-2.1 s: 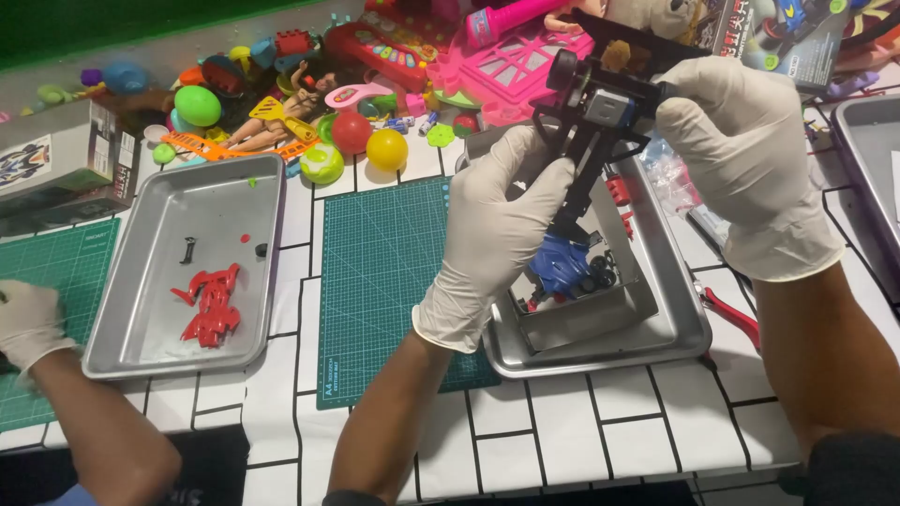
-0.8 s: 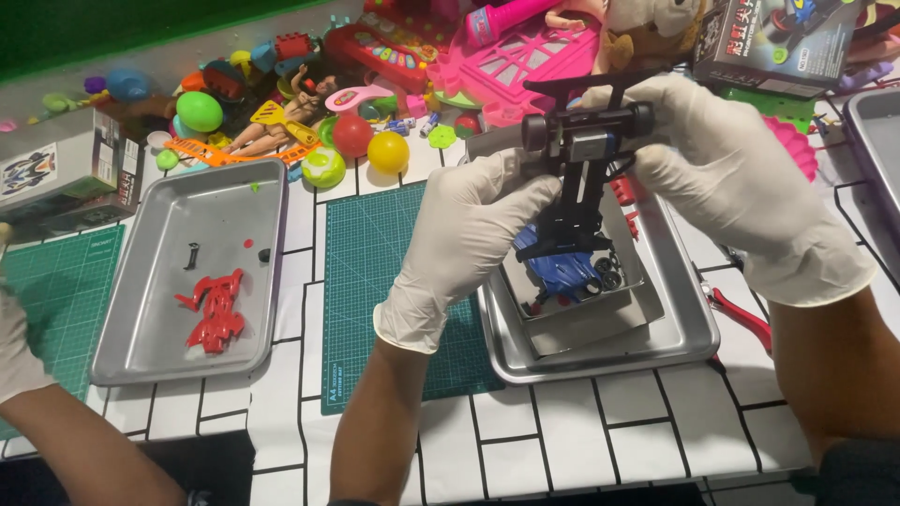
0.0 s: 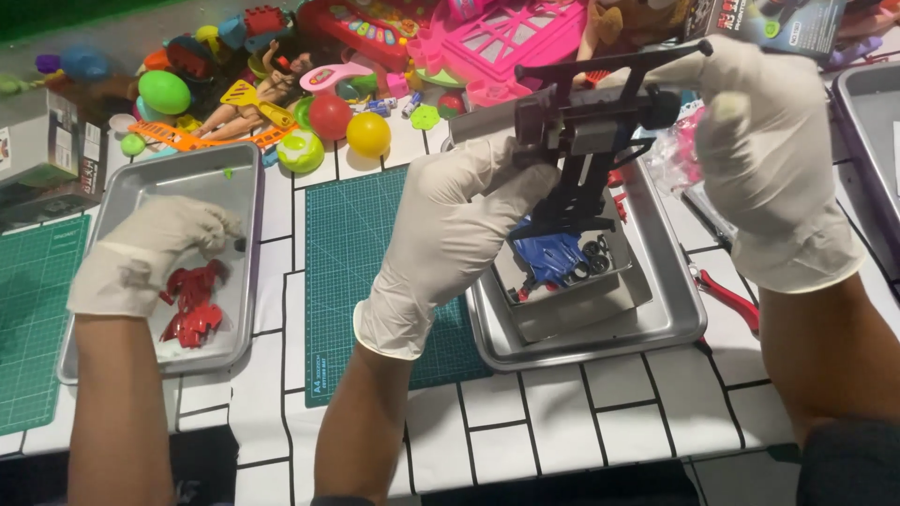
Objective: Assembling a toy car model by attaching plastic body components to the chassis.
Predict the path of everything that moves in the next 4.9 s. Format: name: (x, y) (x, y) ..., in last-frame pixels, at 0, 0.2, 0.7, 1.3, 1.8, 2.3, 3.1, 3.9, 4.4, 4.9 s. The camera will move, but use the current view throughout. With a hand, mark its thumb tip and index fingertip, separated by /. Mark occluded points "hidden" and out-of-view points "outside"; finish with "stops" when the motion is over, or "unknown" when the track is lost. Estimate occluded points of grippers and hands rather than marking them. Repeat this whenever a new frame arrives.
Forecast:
black toy car chassis: (588, 148) (570, 132) (379, 92) (347, 56) (468, 65) (568, 127) (553, 159) (535, 133) (444, 114) (426, 115)
blue car body shell: (548, 254) (548, 254) (541, 249) (579, 139) (598, 115) (657, 90) (686, 113) (592, 121) (722, 44) (564, 132)
left hand: (550, 171)/(561, 139) (538, 153)/(557, 148) (324, 86)/(266, 83) (278, 86)/(302, 76) (364, 99)/(395, 54) (443, 88)/(559, 91) (542, 145)/(560, 123) (545, 136)/(554, 105) (446, 115)/(474, 65) (435, 105)/(435, 81)
right hand: (730, 105)/(648, 87) (691, 143)/(637, 79) (533, 235)/(562, 210) (599, 127)/(617, 113) (597, 101)/(606, 89) (655, 64)/(667, 51) (696, 70)/(682, 79) (624, 101)/(638, 36) (716, 26)/(678, 56) (593, 106)/(588, 98)

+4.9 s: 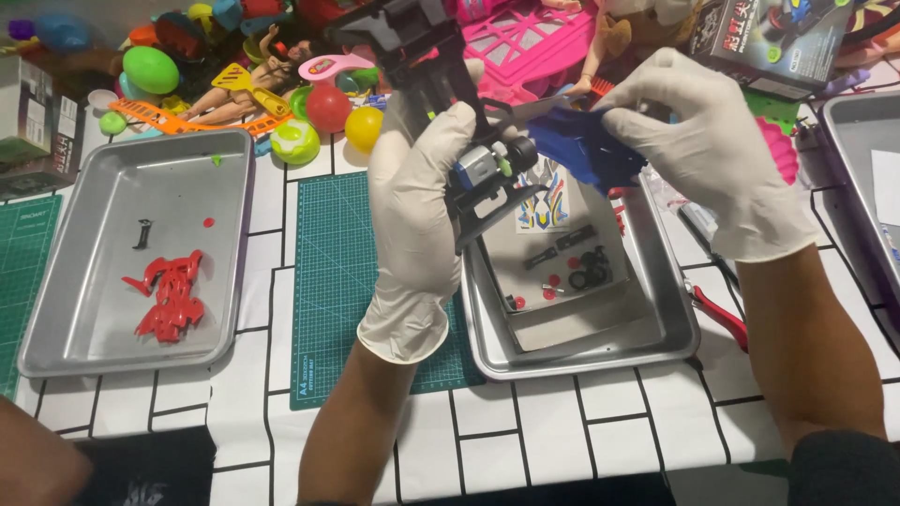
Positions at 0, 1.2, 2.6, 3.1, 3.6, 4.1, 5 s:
black toy car chassis: (447, 119) (465, 132) (497, 146) (505, 128) (539, 134) (583, 193) (579, 198)
blue car body shell: (588, 146) (548, 171) (496, 168) stops
left hand: (460, 110)/(458, 85) (463, 105)/(457, 97) (505, 117)/(504, 82) (519, 123)/(517, 78) (540, 154)/(545, 95) (580, 193)/(594, 119) (587, 194)/(607, 149)
right hand: (607, 119)/(604, 111) (595, 231)/(589, 245) (543, 288)/(547, 295) (551, 264)/(562, 276) (592, 205)/(595, 187) (603, 156)/(615, 155) (619, 137)/(605, 166)

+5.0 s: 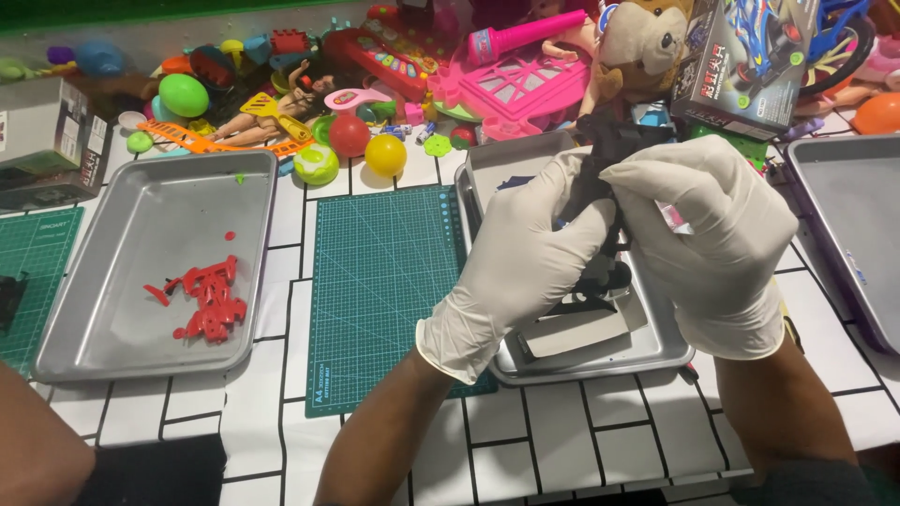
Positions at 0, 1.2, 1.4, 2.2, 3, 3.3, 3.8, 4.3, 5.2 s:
black toy car chassis: (598, 204) (615, 225) (611, 219) (583, 207) (510, 172) (507, 176) (561, 204) (548, 198) (527, 183)
flat black plastic strip: hidden hidden hidden hidden hidden hidden (646, 162) (588, 235) hidden
left hand: (606, 199)/(619, 165) (615, 196)/(626, 168) (606, 187)/(624, 175) (561, 179)/(556, 177) (489, 134)/(499, 106) (490, 137)/(500, 122) (545, 165)/(543, 155) (534, 157)/(534, 158) (506, 151)/(497, 159)
right hand: (630, 155)/(622, 175) (621, 158)/(611, 167) (659, 160)/(650, 165) (693, 154)/(714, 149) (577, 246)/(578, 252) (562, 230)/(543, 202) (665, 140)/(682, 119) (591, 223)/(582, 221) (549, 279)/(571, 291)

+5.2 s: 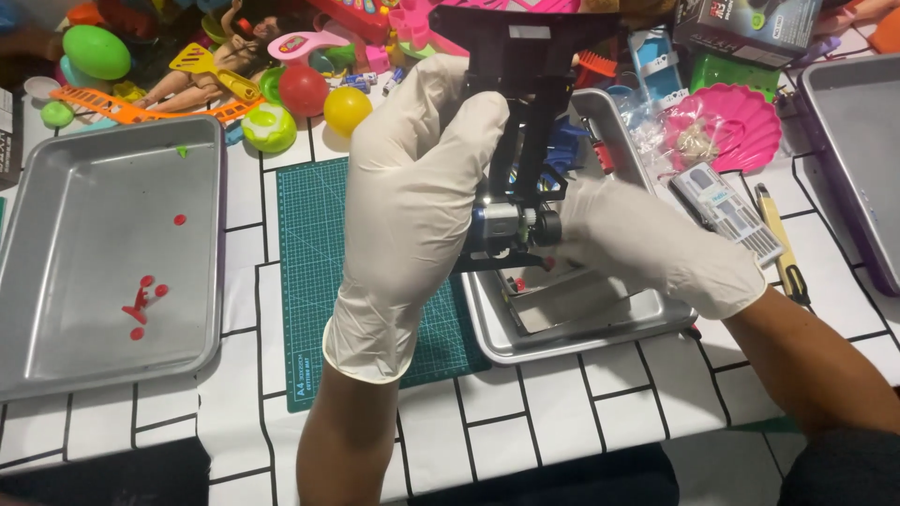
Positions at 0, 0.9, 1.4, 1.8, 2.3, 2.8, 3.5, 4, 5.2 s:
black toy car chassis: (520, 141) (509, 130) (505, 117) (502, 112) (500, 110) (502, 111) (499, 113) (498, 115) (539, 154)
left hand: (491, 99)/(480, 111) (485, 91)/(497, 73) (477, 84)/(470, 76) (477, 90)/(468, 76) (475, 85)/(472, 76) (476, 81)/(483, 68) (475, 82)/(475, 74) (474, 80)/(485, 72) (519, 96)/(530, 90)
right hand: (546, 241)/(571, 252) (592, 227)/(599, 250) (601, 209)/(592, 215) (547, 223)/(579, 276) (591, 231)/(597, 230) (580, 203)/(568, 224) (591, 251)/(617, 234) (597, 221)/(610, 241) (682, 81)/(715, 71)

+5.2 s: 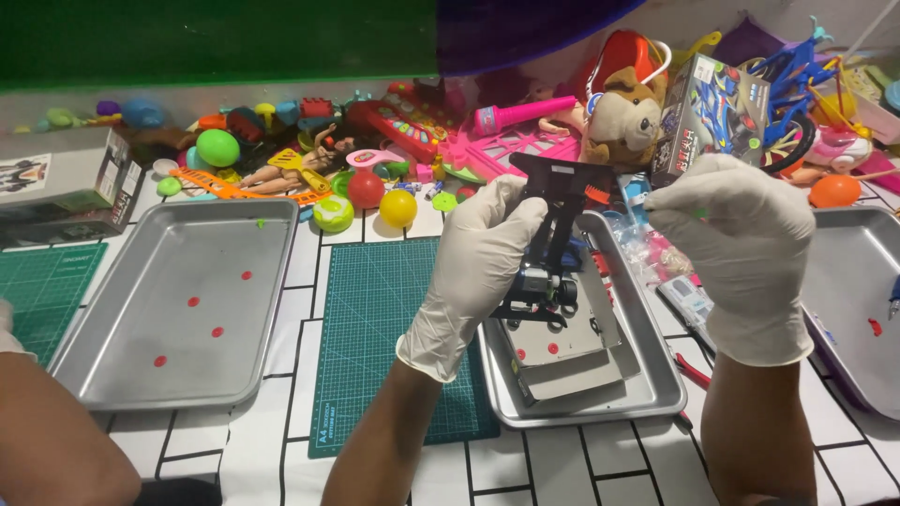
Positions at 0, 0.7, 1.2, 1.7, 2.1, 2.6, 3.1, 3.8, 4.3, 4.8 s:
black toy car chassis: (551, 239) (567, 248) (581, 251) (583, 257) (579, 250) (582, 251) (583, 255) (525, 224) (503, 220) (512, 223)
tiny metal bushing: (643, 205) (602, 204) hidden hidden hidden hidden hidden hidden hidden hidden
left hand: (540, 202)/(547, 199) (558, 213)/(573, 200) (570, 221)/(573, 238) (575, 224)/(589, 214) (569, 216)/(582, 201) (571, 220)/(568, 203) (574, 222)/(573, 208) (509, 194)/(506, 189) (484, 191)/(470, 170) (494, 190)/(481, 173)
right hand: (641, 203)/(659, 198) (606, 202)/(626, 200) (610, 208)/(620, 210) (603, 216)/(604, 217) (638, 199)/(670, 203) (597, 218)/(630, 142) (595, 221)/(609, 156) (628, 243)/(629, 177) (550, 300)/(537, 307) (555, 280)/(547, 291)

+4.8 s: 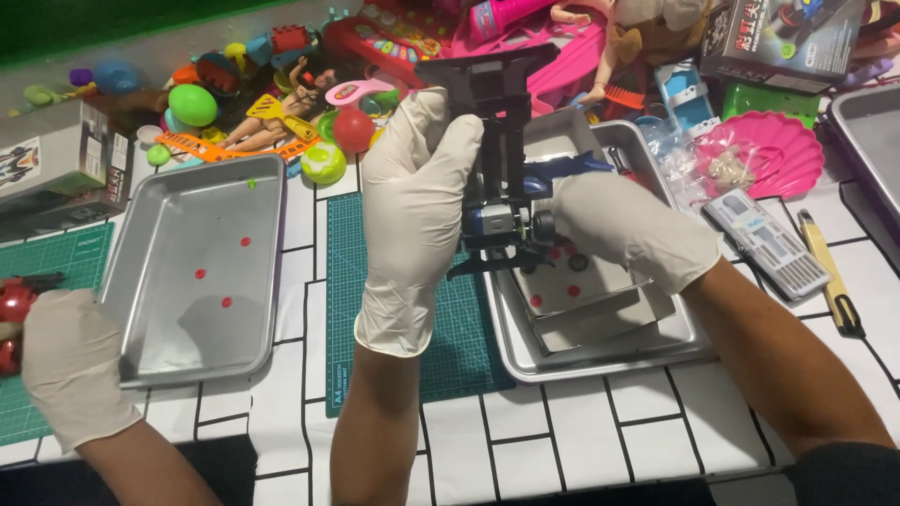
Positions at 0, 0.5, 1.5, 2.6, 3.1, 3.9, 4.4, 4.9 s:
black toy car chassis: (499, 162) (510, 169) (558, 191) (537, 184) (538, 182) (541, 188) (547, 198) (530, 186)
flat black plastic strip: hidden hidden hidden (599, 136) (601, 127) (647, 124) (624, 124) hidden
left hand: (470, 121)/(453, 99) (491, 126)/(488, 96) (546, 148)/(552, 123) (516, 132)/(511, 109) (518, 132)/(513, 111) (526, 134)/(518, 113) (536, 146)/(534, 137) (514, 148)/(510, 119)
right hand: (574, 214)/(566, 227) (554, 226)/(549, 219) (603, 137)/(630, 108) (590, 149)/(604, 122) (594, 138)/(613, 105) (633, 142)/(653, 97) (620, 149)/(624, 82) (596, 141)/(599, 133)

